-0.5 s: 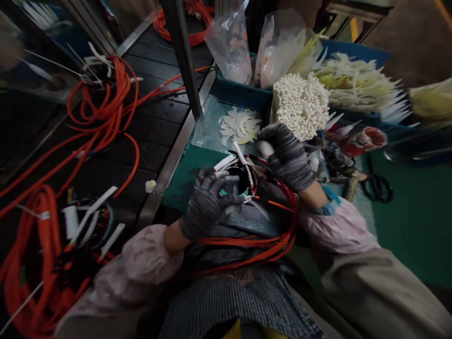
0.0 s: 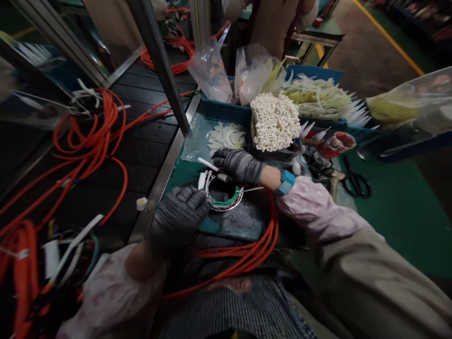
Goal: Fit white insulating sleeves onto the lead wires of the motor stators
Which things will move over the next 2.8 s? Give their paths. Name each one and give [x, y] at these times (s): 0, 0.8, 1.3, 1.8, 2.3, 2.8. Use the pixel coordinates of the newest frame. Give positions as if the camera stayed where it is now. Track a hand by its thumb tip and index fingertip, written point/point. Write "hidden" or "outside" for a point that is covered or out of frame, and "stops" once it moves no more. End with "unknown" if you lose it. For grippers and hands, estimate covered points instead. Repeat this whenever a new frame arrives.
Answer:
left hand: [201, 203]/[209, 202] [220, 206]/[215, 203] stops
right hand: [217, 177]/[211, 167] [284, 148]/[287, 147] [260, 215]/[251, 222] [239, 233]/[230, 226] [220, 191]/[215, 191] [224, 194]/[220, 191]

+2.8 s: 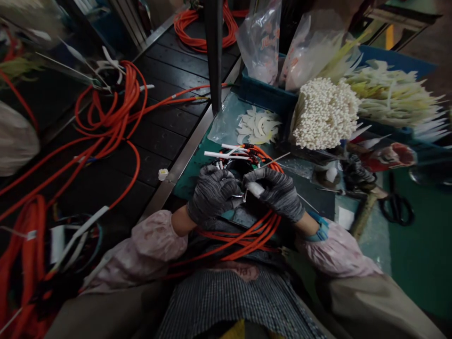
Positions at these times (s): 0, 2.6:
motor stator with white-sleeved lead wires: [239, 175] [247, 203]
left hand: [240, 194]/[236, 190] [234, 207]/[235, 180]
right hand: [248, 183]/[245, 180] [258, 224]/[252, 216]

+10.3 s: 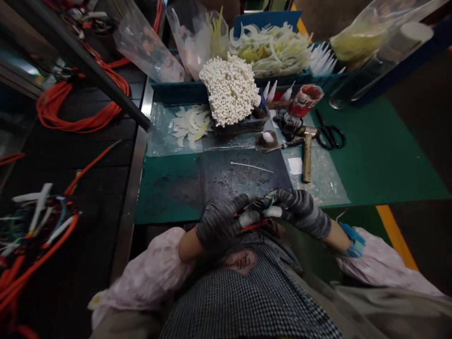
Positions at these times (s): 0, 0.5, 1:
coiled red power cable: [253, 227] [262, 219] hidden
left hand: [253, 210]/[253, 194] [256, 207]/[261, 192] [242, 189]/[243, 186]
right hand: [264, 211]/[262, 206] [279, 173]/[276, 174] unknown

